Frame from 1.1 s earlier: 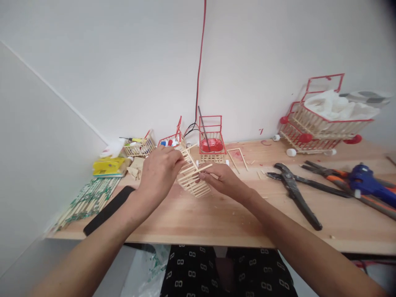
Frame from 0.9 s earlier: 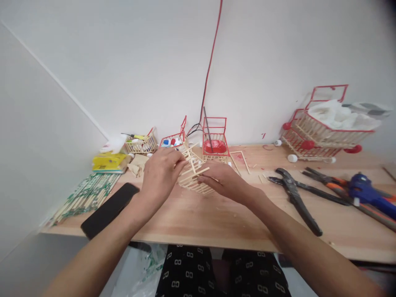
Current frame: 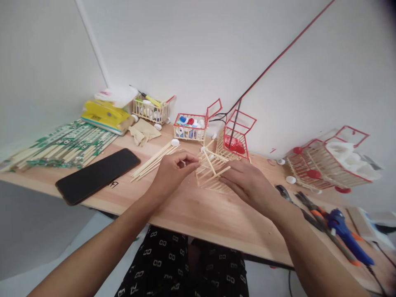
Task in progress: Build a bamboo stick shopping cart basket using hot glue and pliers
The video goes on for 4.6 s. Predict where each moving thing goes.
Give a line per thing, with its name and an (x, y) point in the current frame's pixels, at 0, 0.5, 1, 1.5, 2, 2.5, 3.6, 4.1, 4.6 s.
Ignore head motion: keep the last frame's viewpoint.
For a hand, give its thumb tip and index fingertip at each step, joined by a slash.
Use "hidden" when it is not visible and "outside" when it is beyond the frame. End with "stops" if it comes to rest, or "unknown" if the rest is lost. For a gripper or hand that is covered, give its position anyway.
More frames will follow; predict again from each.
unpainted bamboo stick basket frame: (215, 171) (214, 175) (215, 177) stops
left hand: (199, 165)/(199, 164) (195, 174)/(197, 176) (194, 176)/(197, 179) (193, 179)/(197, 180) (190, 180)/(196, 181) (192, 180)/(197, 182) (193, 181)/(198, 182) (193, 180)/(197, 182) (184, 175)/(193, 176)
right hand: (220, 179)/(216, 182) (214, 189)/(211, 191) (210, 193)/(211, 195) (209, 194)/(209, 196) (208, 195)/(207, 196) (209, 194)/(207, 195) (208, 195)/(205, 191) (207, 195)/(204, 184) (211, 197)/(207, 183)

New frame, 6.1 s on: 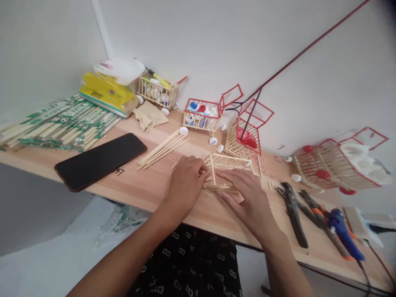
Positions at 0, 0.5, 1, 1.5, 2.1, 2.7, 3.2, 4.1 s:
unpainted bamboo stick basket frame: (228, 172) (230, 172) (230, 173) (229, 172) (241, 187) (265, 198) (283, 202) (293, 204)
left hand: (207, 173)/(205, 174) (207, 172)/(207, 173) (206, 173)/(207, 174) (192, 171)/(199, 163) (210, 178)/(221, 171) (244, 208)/(257, 203) (278, 208)/(274, 209) (293, 219)/(283, 218)
right hand: (218, 190)/(217, 175) (217, 191)/(214, 182) (216, 191)/(213, 186) (226, 190)/(220, 187) (257, 208)/(248, 205) (281, 214)/(268, 213) (297, 211)/(286, 201) (307, 232)/(301, 228)

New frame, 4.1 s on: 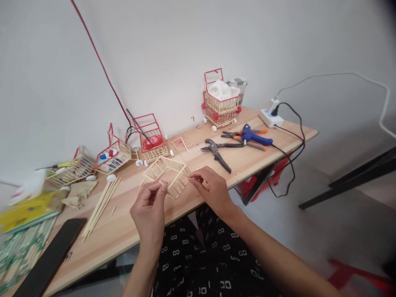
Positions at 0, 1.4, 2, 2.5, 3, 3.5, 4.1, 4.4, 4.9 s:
unpainted bamboo stick basket frame: (166, 175) (168, 174) (168, 172) (168, 172) (167, 173) (166, 174) (169, 170) (166, 171) (157, 177)
left hand: (166, 186)/(166, 188) (179, 184)/(180, 180) (182, 183)/(185, 177) (183, 183)/(185, 180) (183, 184)/(185, 181) (180, 184)/(178, 179) (162, 175)/(162, 177) (147, 172)/(150, 174) (138, 176)/(141, 179)
right hand: (192, 179)/(190, 179) (184, 183)/(185, 184) (185, 182)/(185, 183) (185, 181)/(186, 183) (185, 182)/(184, 183) (186, 182)/(186, 182) (205, 175)/(201, 177) (219, 166)/(215, 167) (254, 142)/(257, 136)

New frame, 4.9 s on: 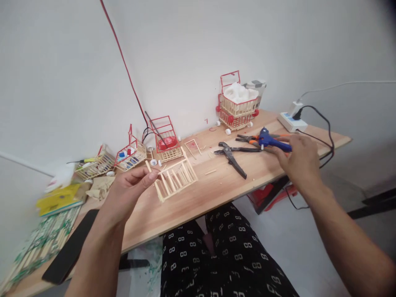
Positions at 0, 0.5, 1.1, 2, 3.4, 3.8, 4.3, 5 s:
unpainted bamboo stick basket frame: (173, 177) (169, 182) (168, 184) (169, 186) (167, 191) stops
blue hot glue gun: (270, 141) (267, 141) (267, 139) (264, 135) (208, 173) stops
left hand: (156, 175)/(158, 177) (155, 179)/(156, 182) (152, 182)/(154, 182) (155, 183)/(158, 189) (156, 184)/(158, 193) (158, 184)/(159, 192) (157, 185)/(158, 194) (157, 185)/(158, 195)
right hand: (273, 147)/(276, 140) (272, 145)/(277, 139) (271, 145)/(273, 138) (261, 147)/(259, 152) (210, 185)/(216, 193) (210, 184)/(214, 193) (211, 183)/(214, 189) (210, 187)/(213, 190)

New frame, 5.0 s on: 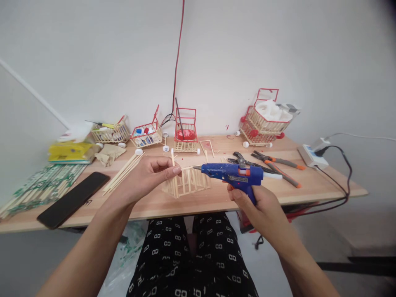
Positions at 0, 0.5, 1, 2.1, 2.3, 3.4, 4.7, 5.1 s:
unpainted bamboo stick basket frame: (188, 179) (190, 179) (190, 171) (192, 174) (192, 174) (192, 173) (185, 167) (184, 166)
left hand: (181, 169)/(176, 178) (184, 171)/(177, 180) (185, 171)/(181, 177) (187, 172)/(183, 178) (188, 172)/(183, 179) (189, 174)/(187, 180) (186, 204)/(197, 207) (183, 206)/(196, 208)
right hand: (231, 188)/(229, 192) (235, 183)/(230, 189) (236, 187)/(233, 195) (235, 188)/(232, 193) (234, 188)/(231, 194) (232, 192)/(231, 198) (236, 183)/(247, 195) (235, 183)/(253, 198)

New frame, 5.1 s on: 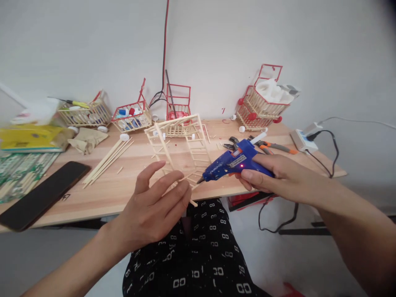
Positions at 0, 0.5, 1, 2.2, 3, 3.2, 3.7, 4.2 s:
unpainted bamboo stick basket frame: (179, 153) (177, 152) (178, 152) (175, 148) (161, 147) (161, 146) (158, 148) (156, 150)
blue hot glue gun: (235, 161) (236, 159) (238, 158) (287, 146) (274, 147) (276, 148) (279, 151) (279, 151)
left hand: (179, 198)/(194, 200) (178, 197)/(191, 202) (183, 197)/(190, 201) (162, 154)/(163, 155) (152, 156)/(153, 155) (151, 157)/(153, 156) (152, 159)/(157, 155) (151, 162)/(158, 162)
right hand: (241, 171)/(258, 186) (241, 172)/(253, 185) (243, 172)/(255, 184) (279, 154)/(281, 151) (274, 154)/(281, 141) (273, 154)/(281, 142) (247, 157)/(242, 148) (219, 160)/(218, 163)

